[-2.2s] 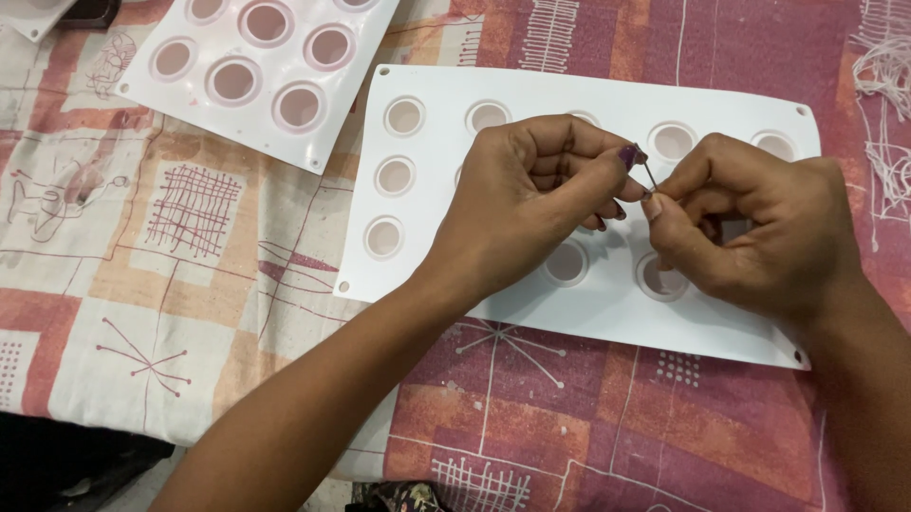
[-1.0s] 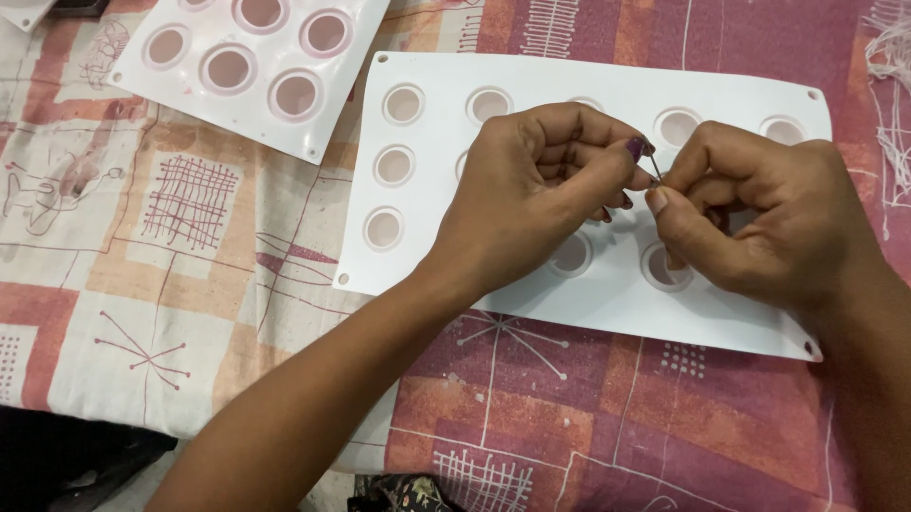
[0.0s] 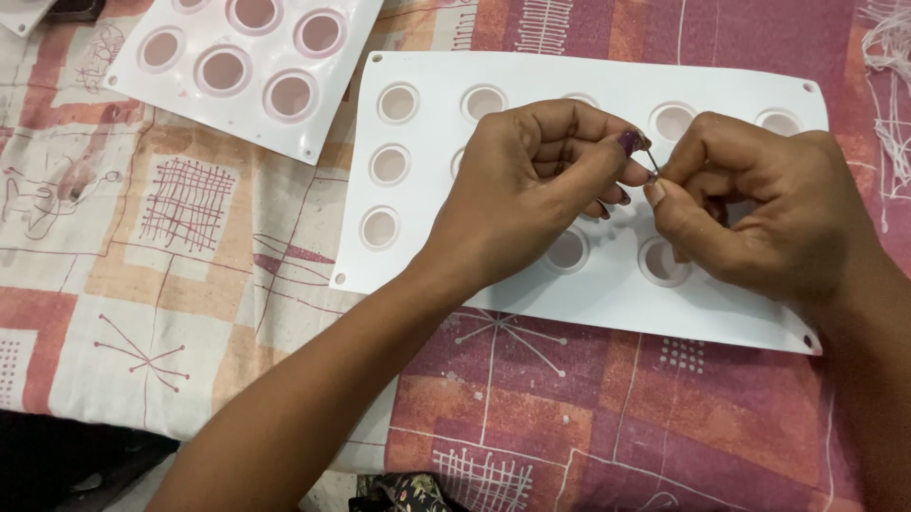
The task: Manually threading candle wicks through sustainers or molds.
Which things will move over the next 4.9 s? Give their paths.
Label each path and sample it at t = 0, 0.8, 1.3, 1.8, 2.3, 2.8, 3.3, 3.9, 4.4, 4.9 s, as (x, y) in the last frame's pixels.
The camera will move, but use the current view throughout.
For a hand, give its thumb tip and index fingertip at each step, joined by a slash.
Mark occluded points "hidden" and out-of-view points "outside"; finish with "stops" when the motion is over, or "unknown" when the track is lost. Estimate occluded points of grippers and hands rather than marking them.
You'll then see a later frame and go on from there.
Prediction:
long metal needle: (656, 169) (660, 171) (666, 174) (661, 175) (658, 179) (660, 180) (659, 182) (748, 81) (758, 134) (766, 183)
left hand: (625, 148)/(634, 146) (628, 150)/(634, 157) (630, 154)/(633, 158) (628, 153)/(635, 158) (626, 155)/(635, 158) (625, 157)/(634, 159) (625, 157)/(634, 159) (624, 152)/(638, 148) (619, 152)/(638, 147) (638, 158)/(651, 153)
right hand: (661, 191)/(675, 202) (664, 192)/(676, 206) (667, 192)/(681, 207) (664, 200)/(672, 212) (661, 207)/(670, 219) (663, 206)/(671, 217) (661, 206)/(670, 218) (735, 115)/(720, 103) (655, 176)/(668, 122) (645, 186)/(675, 139)

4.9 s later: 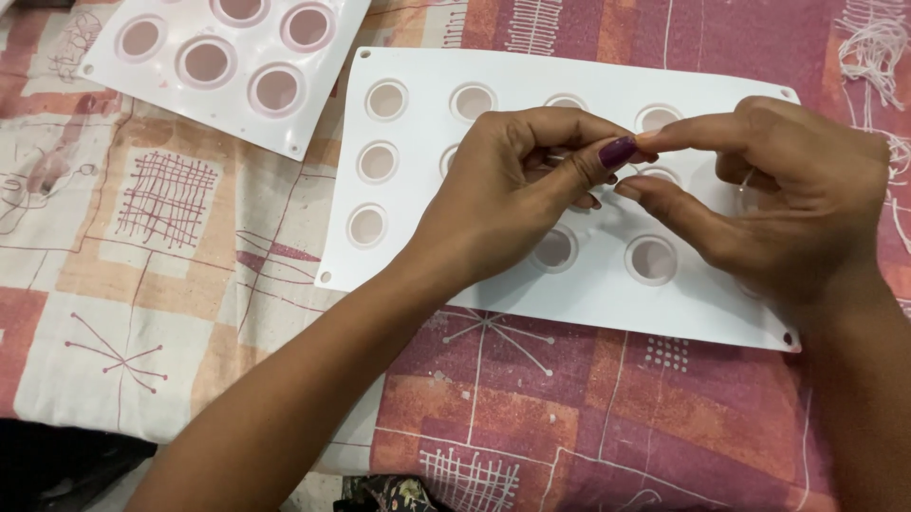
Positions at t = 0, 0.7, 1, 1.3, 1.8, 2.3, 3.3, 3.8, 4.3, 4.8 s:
long metal needle: (746, 181) (752, 178) (755, 177) (757, 177) hidden hidden (635, 130) (638, 132) (635, 139) (630, 143)
short white cotton wick: (629, 169) (652, 149) (666, 157) (670, 161) (666, 177) (655, 163) (613, 115) (612, 117) (610, 125) (609, 133)
left hand: (625, 155)/(637, 151) (630, 174)/(641, 144) (645, 177)/(652, 146) (648, 185)/(647, 157) (647, 188)/(647, 165) (640, 174)/(644, 150) (596, 116)/(610, 98) (597, 117)/(606, 109) (597, 122)/(601, 119) (595, 126)/(603, 117)
right hand: (631, 184)/(660, 138) (665, 142)/(683, 136) (680, 149)/(687, 161) (690, 146)/(692, 169) (687, 149)/(692, 176) (726, 144)/(713, 158) (643, 143)/(649, 129) (642, 146)/(651, 126) (635, 155)/(647, 139) (631, 158)/(640, 140)

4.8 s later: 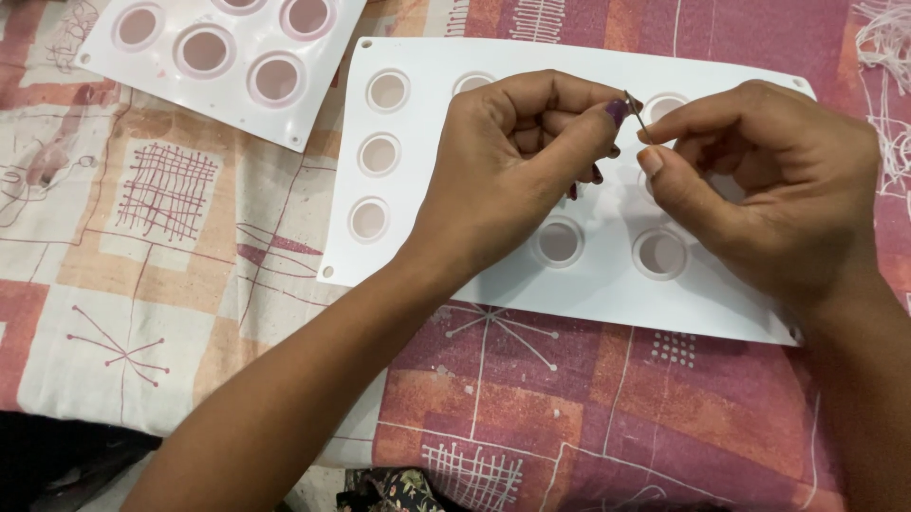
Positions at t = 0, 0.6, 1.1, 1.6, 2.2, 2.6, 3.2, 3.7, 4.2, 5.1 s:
white silicone sphere mold: (565, 183) (565, 183) (565, 183) (565, 183) (565, 183) (565, 183) (565, 183) (565, 183) (540, 165) (573, 170)
long metal needle: (648, 137) (645, 141) (645, 145) (645, 140) (663, 152) (666, 151) (668, 152) (870, 62) (849, 129) (820, 223)
short white cotton wick: (626, 125) (626, 126) (628, 130) (632, 123) (645, 102) (650, 97) (645, 100) outside hidden hidden
left hand: (613, 118)/(620, 109) (611, 120)/(623, 112) (613, 121)/(626, 110) (620, 120)/(629, 108) (621, 110)/(626, 54) (627, 141)/(624, 112) (617, 134)/(618, 114) (694, 255)/(680, 103) (745, 250)/(774, 182) (641, 115)/(686, 119)
right hand: (649, 152)/(658, 133) (646, 165)/(656, 145) (644, 169)/(656, 151) (643, 172)/(656, 159) (655, 167)/(672, 151) (659, 164)/(676, 148) (660, 168)/(679, 155) (887, 16)/outside outside (846, 274)/(822, 258)

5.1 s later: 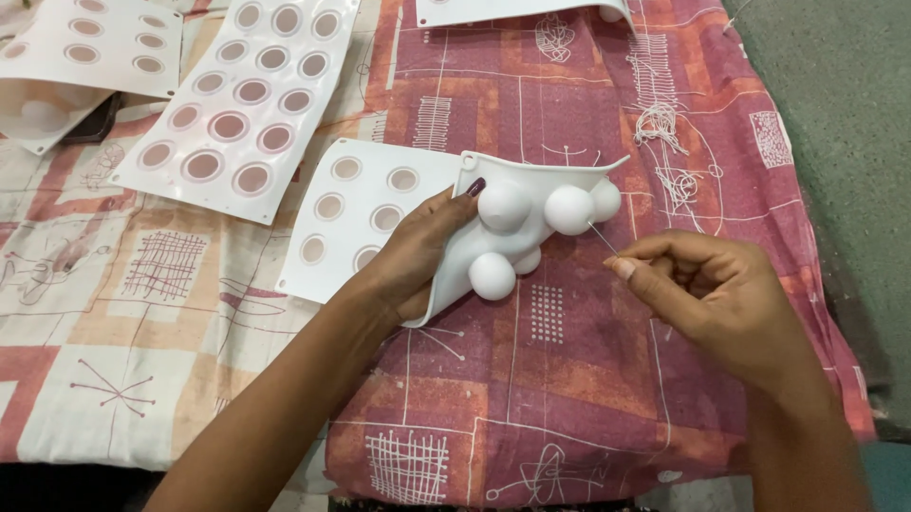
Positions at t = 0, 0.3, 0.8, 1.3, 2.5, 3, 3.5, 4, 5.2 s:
white silicone sphere mold: (455, 230) (456, 232) (450, 239) (454, 241) (463, 249) (449, 239) (445, 234) (442, 237) (482, 228)
long metal needle: (608, 246) (597, 255) (620, 235) (560, 249) (504, 241) (461, 205) hidden hidden hidden
short white cotton wick: hidden (659, 260) (678, 247) (671, 242) (612, 255) (595, 252) (576, 249) (557, 245) hidden
left hand: (481, 190)/(516, 194) (501, 217)/(538, 218) (511, 231)/(543, 178) (542, 237)/(556, 216) (448, 242)/(438, 217) (413, 199)/(431, 189) (477, 219)/(495, 210) (544, 253)/(539, 245) (707, 65)/(692, 62)
right hand: (629, 274)/(618, 269) (607, 266)/(595, 261) (630, 237)/(630, 237) (622, 235)/(626, 232) (606, 256)/(608, 229) (600, 273)/(599, 223) (598, 264)/(597, 223) (596, 267)/(594, 221) (761, 61)/(736, 70)

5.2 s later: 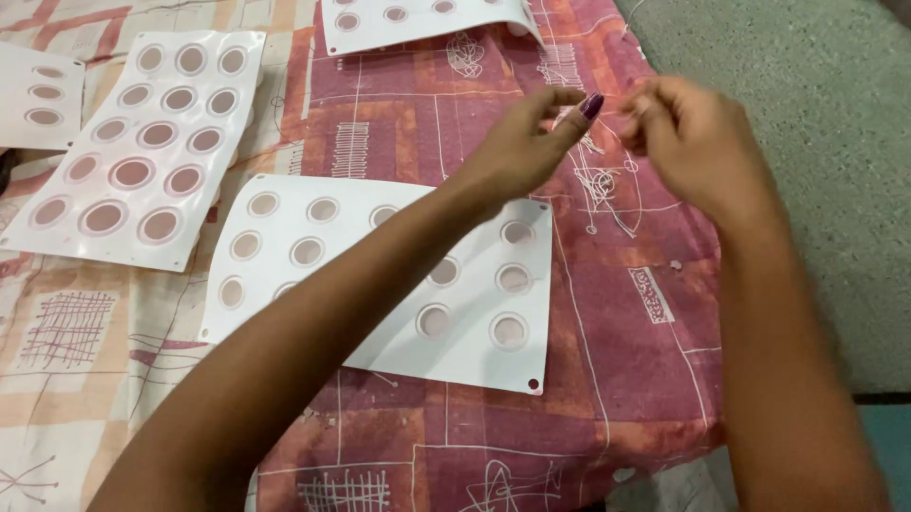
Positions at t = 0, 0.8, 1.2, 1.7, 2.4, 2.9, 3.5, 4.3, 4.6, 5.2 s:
long metal needle: hidden (611, 149) (611, 144) (619, 143) (695, 130) (661, 134) (650, 134) hidden hidden hidden
short white cotton wick: hidden hidden hidden hidden hidden hidden (583, 141) (546, 173) (462, 259) (446, 260)
tangled bunch of white wicks: hidden (590, 160) (589, 163) (590, 168) (581, 158) (592, 166) (586, 143) (567, 164) stops
left hand: (595, 107)/(586, 102) (575, 162)/(579, 155) (572, 157)/(576, 154) (570, 161)/(576, 159) (572, 134)/(591, 117) (589, 149)/(589, 149) (572, 147)/(560, 155) (527, 176)/(522, 176) (448, 266)/(443, 265) (430, 268)/(428, 298)
right hand: (642, 101)/(624, 109) (604, 171)/(604, 163) (604, 165)/(606, 162) (613, 168)/(616, 164) (659, 144)/(657, 147) (641, 150)/(637, 154) (599, 147)/(598, 147) (607, 174)/(611, 167) (654, 176)/(663, 175) unknown

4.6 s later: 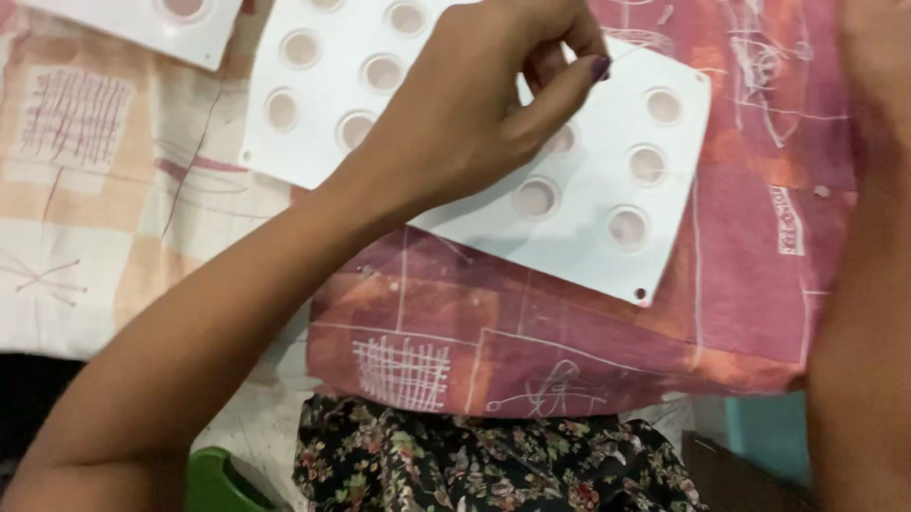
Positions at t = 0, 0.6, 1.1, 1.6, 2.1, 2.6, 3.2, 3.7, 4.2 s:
long metal needle: hidden hidden hidden hidden (668, 10) (555, 45) (561, 49) (575, 67) (574, 69)
short white cotton wick: (621, 57) (580, 64) (553, 69) (529, 76) (516, 38) (516, 23) (532, 40) (535, 55) (536, 62)
left hand: (594, 66)/(586, 65) (555, 74)/(527, 125) (508, 81)/(512, 63) (508, 92)/(519, 56) (491, 58)/(509, 50) (490, 31)/(505, 28) (495, 46)/(513, 41) (498, 59)/(513, 58) (506, 65)/(515, 72)

